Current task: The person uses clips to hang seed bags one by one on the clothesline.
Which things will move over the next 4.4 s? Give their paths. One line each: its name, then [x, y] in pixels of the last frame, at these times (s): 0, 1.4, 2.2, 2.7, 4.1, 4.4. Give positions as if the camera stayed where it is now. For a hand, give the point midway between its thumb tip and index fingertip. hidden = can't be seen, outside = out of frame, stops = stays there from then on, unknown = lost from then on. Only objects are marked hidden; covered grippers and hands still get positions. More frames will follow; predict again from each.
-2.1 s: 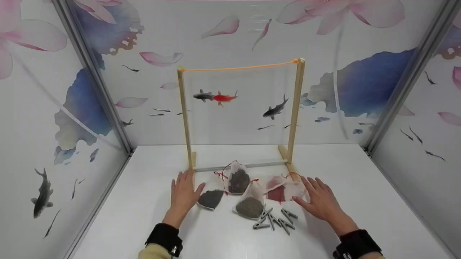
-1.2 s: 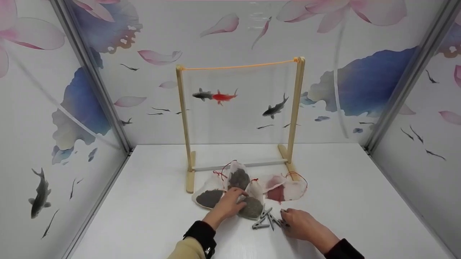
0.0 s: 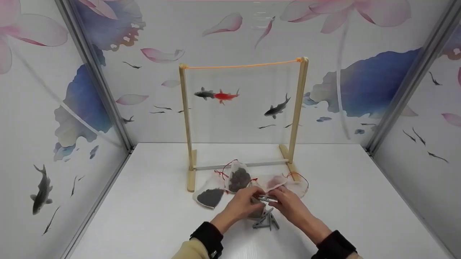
mesh bag of green seeds: [255, 207] [252, 203] [250, 203] [240, 177] [213, 106] [212, 102]
gray clothes clip: [267, 199] [270, 186] [272, 150] [265, 128] [218, 63] [221, 70]
left hand: [268, 199] [252, 184] [255, 188] [246, 163] [211, 87] [211, 83]
right hand: [272, 199] [278, 188] [279, 153] [273, 130] [226, 65] [230, 69]

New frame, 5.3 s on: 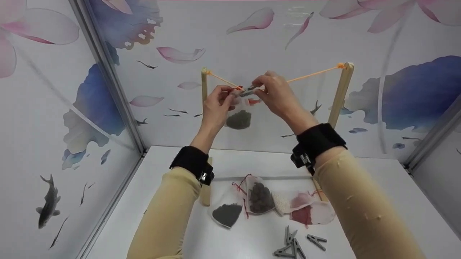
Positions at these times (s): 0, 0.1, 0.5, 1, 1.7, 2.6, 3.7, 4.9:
gray clothes clip: [284, 251] [284, 251] [284, 251] [284, 251] [283, 251] [284, 249] [282, 248] [286, 230]
left hand: [238, 95] [238, 96] [235, 101] [253, 130] [282, 249] [283, 247] [283, 247] [288, 227]
right hand: [256, 91] [256, 90] [264, 100] [281, 150] [290, 247] [287, 247] [289, 248] [293, 227]

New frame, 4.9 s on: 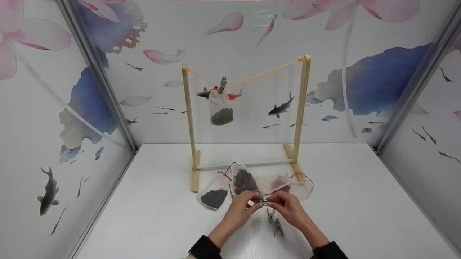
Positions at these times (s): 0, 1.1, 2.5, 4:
mesh bag of black seeds: [214, 194] [217, 194] [237, 107] [239, 108]
gray clothes clip: [263, 203] [260, 116] [248, 78] [245, 84]
left hand: [266, 202] [226, 178] [240, 92] [241, 90]
right hand: [271, 201] [267, 119] [257, 80] [252, 85]

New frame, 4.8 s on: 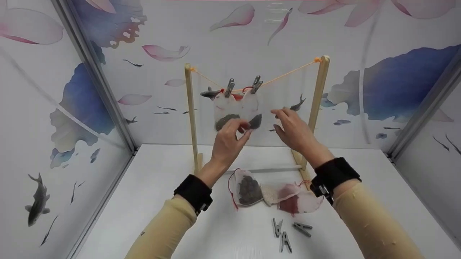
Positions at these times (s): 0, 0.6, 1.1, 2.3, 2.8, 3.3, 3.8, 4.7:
left hand: [253, 130] [276, 215] [280, 227] [278, 225] [277, 226] [278, 227] [279, 227] [280, 219]
right hand: [276, 120] [284, 210] [284, 222] [281, 222] [281, 223] [283, 224] [282, 226] [281, 218]

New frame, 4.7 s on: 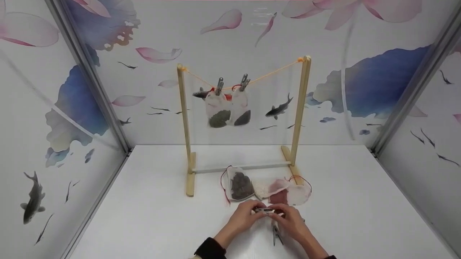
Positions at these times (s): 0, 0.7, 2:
mesh bag of white seeds: [264, 188] [264, 188] [266, 170]
gray clothes clip: [265, 210] [270, 197] [279, 88]
left hand: [269, 210] [276, 196] [269, 157]
right hand: [271, 210] [279, 199] [288, 90]

